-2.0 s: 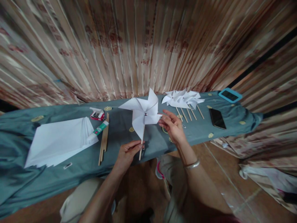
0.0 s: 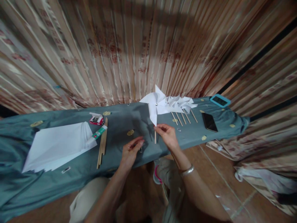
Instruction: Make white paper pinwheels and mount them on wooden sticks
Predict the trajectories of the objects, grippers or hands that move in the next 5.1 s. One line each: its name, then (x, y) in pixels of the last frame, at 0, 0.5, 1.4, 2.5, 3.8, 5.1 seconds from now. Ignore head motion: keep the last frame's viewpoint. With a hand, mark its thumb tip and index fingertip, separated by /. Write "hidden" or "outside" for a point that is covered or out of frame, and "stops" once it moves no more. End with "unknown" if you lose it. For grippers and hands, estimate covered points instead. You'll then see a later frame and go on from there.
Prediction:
white paper pinwheel on a wooden stick: (156, 105) (169, 103) (165, 107) stops
square white paper sheet: (56, 146) (56, 146) (56, 146) (57, 147) (120, 132) (129, 139)
left hand: (144, 141)/(143, 138) (142, 142)/(141, 139) (124, 146)/(125, 142) (75, 157)/(78, 152) (124, 149)/(128, 149) (136, 158)/(139, 147)
right hand: (154, 126)/(154, 128) (174, 116)/(174, 117) (145, 126)/(145, 123) (111, 148)/(109, 141) (140, 135)/(140, 120) (139, 136)/(136, 133)

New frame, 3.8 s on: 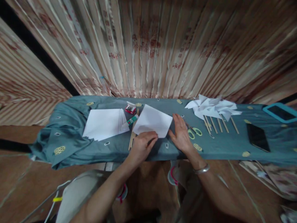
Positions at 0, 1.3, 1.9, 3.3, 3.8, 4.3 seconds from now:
square white paper sheet: (153, 122) (158, 130) (157, 131) (161, 130) (161, 131) (164, 132)
left hand: (156, 139)/(158, 139) (162, 150)/(166, 141) (163, 152)/(163, 140) (163, 152)/(162, 139) (164, 153)/(163, 139) (164, 153)/(166, 141)
right hand: (169, 130)/(171, 115) (166, 131)/(164, 127) (165, 130)/(162, 126) (176, 133)/(179, 124) (174, 131)/(173, 127) (176, 136)/(172, 130)

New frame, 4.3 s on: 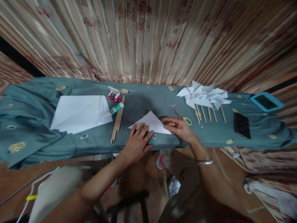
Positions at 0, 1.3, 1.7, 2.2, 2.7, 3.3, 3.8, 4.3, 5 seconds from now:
square white paper sheet: (150, 123) (153, 125) (152, 124) (149, 124) (144, 127) (143, 127) (144, 127) (142, 126) (146, 123)
left hand: (151, 145)/(153, 133) (148, 149)/(149, 133) (151, 147)/(152, 133) (152, 148)/(153, 135) (151, 151)/(152, 137) unknown
right hand: (164, 127)/(160, 121) (167, 133)/(164, 132) (164, 129)/(160, 125) (155, 124)/(154, 124) (141, 124)/(138, 125) (139, 125)/(137, 125) (139, 125)/(136, 124) (139, 124)/(135, 121) (143, 142)/(142, 129)

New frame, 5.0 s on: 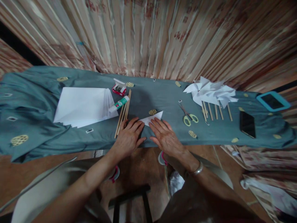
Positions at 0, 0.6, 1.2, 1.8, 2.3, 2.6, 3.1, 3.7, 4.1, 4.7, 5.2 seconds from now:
right hand: (150, 138)/(148, 124) (147, 142)/(149, 124) (153, 142)/(153, 125) (159, 139)/(156, 129) (152, 144)/(154, 129) (149, 145)/(155, 129) (149, 139)/(151, 121) (157, 121)/(154, 121) (155, 125)/(154, 118) (156, 123)/(160, 113) (156, 122)/(160, 112)

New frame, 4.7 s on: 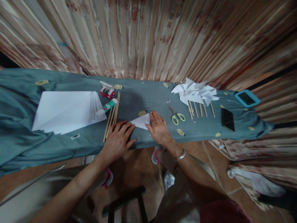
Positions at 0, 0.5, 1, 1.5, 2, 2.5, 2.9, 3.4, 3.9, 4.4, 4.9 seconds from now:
square white paper sheet: (143, 121) (142, 121) (140, 120) (142, 120) (146, 116) (139, 115) (137, 113) (144, 109) (142, 116) (143, 116) (145, 116)
left hand: (135, 138)/(134, 126) (135, 136)/(135, 126) (134, 136)/(135, 126) (134, 135)/(135, 126) (134, 133)/(130, 119) (138, 121)/(137, 122) (137, 118)/(136, 119) (144, 122)/(148, 118) (147, 119)/(144, 117) (143, 112)/(141, 113) (143, 111)/(143, 113)
right hand: (146, 124)/(149, 114) (146, 123)/(150, 113) (146, 122)/(149, 112) (147, 115)/(149, 110) (152, 110)/(155, 107) (148, 107)/(151, 106) (151, 103)/(153, 104) (161, 104)/(160, 105) (164, 102)/(156, 105) (154, 113)/(151, 115) (161, 114)/(157, 116)

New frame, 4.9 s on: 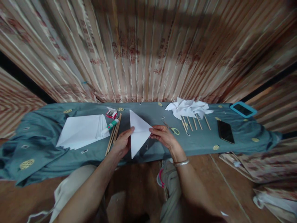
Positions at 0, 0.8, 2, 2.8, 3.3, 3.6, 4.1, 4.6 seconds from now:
square white paper sheet: (139, 132) (124, 131) (127, 125) (122, 117) (128, 119) (129, 127) (109, 116) (114, 117)
green-handled scissors: (172, 129) (172, 129) (170, 131) (145, 130) (151, 120) (152, 123) (131, 155) (129, 150)
left hand: (138, 128)/(139, 130) (117, 128)/(121, 127) (117, 127)/(117, 128) (120, 128)/(116, 123) (130, 132)/(127, 128) (123, 127)/(121, 125) (98, 118)/(99, 117) (103, 119)/(105, 117)
right hand: (149, 130)/(149, 132) (133, 124)/(136, 130) (171, 136)/(170, 133) (145, 132)/(144, 129) (143, 121)/(147, 121) (144, 124)/(148, 122) (129, 164)/(125, 155) (126, 157)/(122, 151)

